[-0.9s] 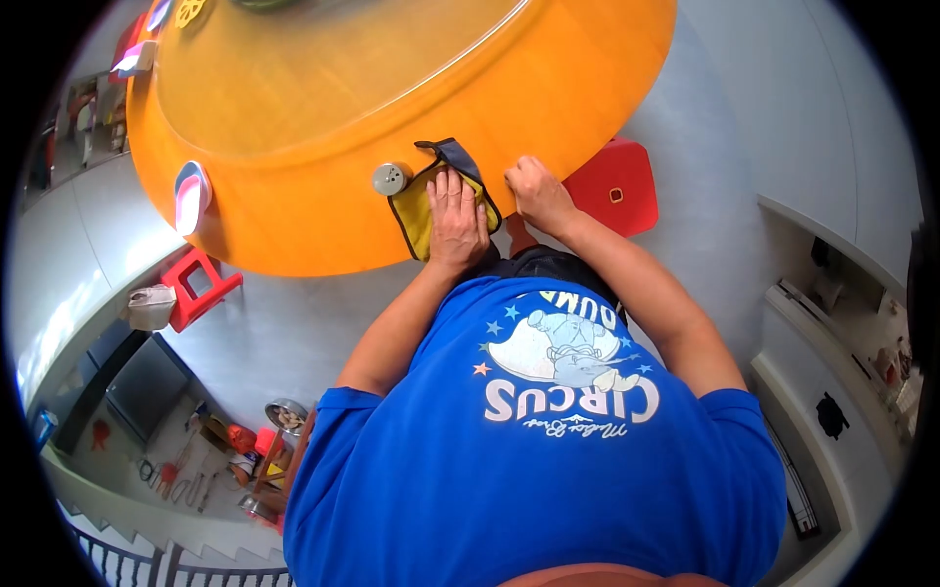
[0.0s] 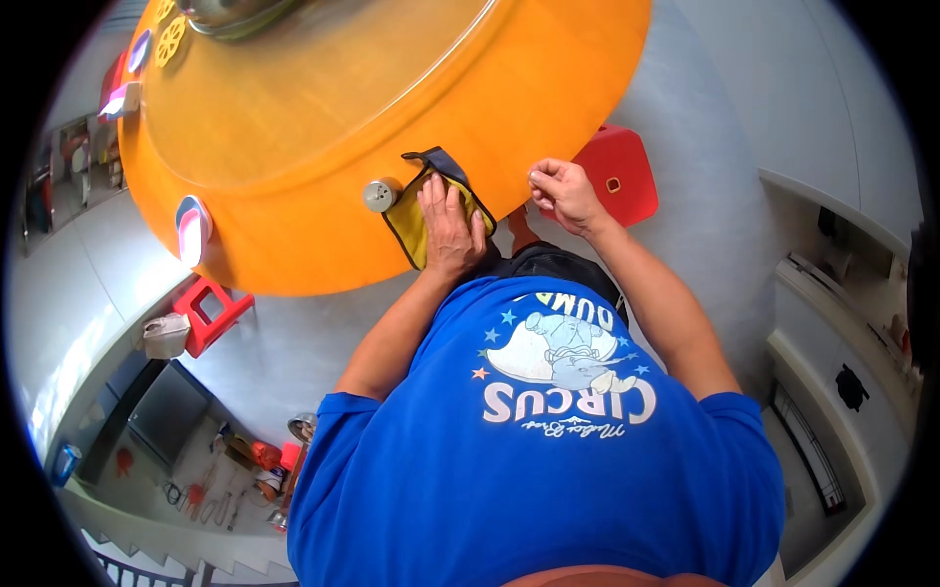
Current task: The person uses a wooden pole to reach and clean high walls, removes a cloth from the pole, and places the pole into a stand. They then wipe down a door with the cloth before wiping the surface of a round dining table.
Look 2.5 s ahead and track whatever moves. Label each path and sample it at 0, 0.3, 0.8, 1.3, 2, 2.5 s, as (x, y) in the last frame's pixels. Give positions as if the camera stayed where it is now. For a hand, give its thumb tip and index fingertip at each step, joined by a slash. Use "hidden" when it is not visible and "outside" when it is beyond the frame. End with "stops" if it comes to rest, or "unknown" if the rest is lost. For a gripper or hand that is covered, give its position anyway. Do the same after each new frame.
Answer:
small toothpick: (530, 179) (538, 176) (538, 195) (540, 183) (542, 178) (581, 215)
left hand: (477, 215)/(455, 184) (482, 207)/(463, 175) (490, 209)/(484, 188) (532, 203)/(534, 179) (537, 201)/(547, 175) (484, 212)/(451, 171)
right hand: (532, 173)/(531, 179) (549, 167)/(546, 172) (546, 190)/(544, 193) (554, 179)/(548, 183) (550, 176)/(547, 181) (584, 208)/(582, 213)

